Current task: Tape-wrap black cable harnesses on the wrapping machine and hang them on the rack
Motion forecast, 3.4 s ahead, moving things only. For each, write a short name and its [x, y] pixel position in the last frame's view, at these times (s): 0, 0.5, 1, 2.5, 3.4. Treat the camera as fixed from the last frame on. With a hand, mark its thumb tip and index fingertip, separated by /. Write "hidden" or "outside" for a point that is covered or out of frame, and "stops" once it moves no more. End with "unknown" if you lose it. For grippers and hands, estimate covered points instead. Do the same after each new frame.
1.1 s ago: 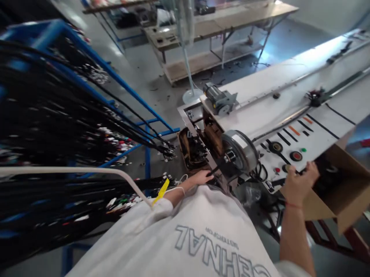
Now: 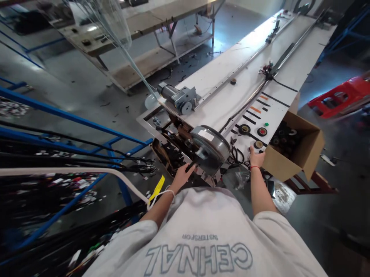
black cable harness: [193, 163] [200, 159] [190, 167] [189, 172] [198, 159]
left hand: [195, 166]/[194, 170] [199, 159]/[198, 166] [191, 174]/[189, 178] [185, 183]/[182, 188] [200, 162]/[198, 163]

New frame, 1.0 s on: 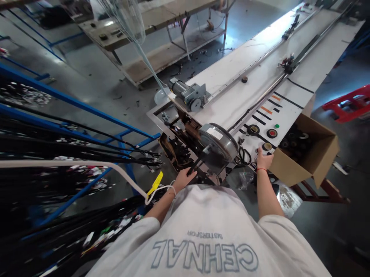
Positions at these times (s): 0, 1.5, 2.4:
black cable harness: [197, 164] [194, 169] [204, 157]
left hand: [197, 171]/[194, 175] [191, 179]/[187, 184] [206, 159]/[204, 161]

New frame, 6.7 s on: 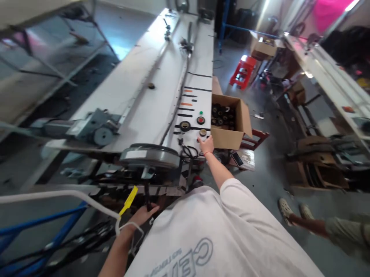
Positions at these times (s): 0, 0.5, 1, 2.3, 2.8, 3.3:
black cable harness: [164, 138] [166, 133] [168, 131] [168, 126] [163, 127] [161, 128]
left hand: [161, 202]/[155, 210] [144, 198]/[146, 206] [149, 199]/[149, 203] [147, 200]/[155, 202] [143, 199]/[151, 206] [144, 183]/[152, 191]

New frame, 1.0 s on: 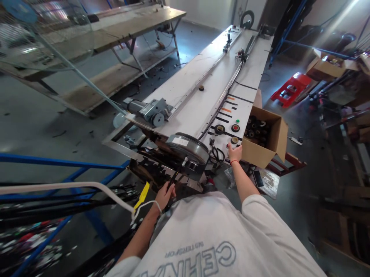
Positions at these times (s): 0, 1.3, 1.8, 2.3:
left hand: [176, 183]/[173, 187] [175, 184]/[178, 188] [171, 181]/[174, 190] [176, 168]/[179, 177]

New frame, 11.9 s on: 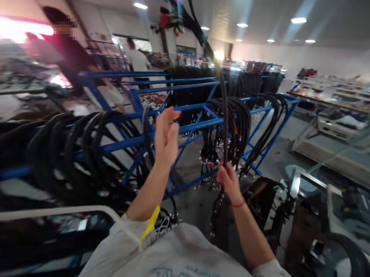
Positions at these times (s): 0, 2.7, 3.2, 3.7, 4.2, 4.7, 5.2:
black cable harness: hidden hidden hidden [266, 211] [299, 227] [265, 209] [301, 225]

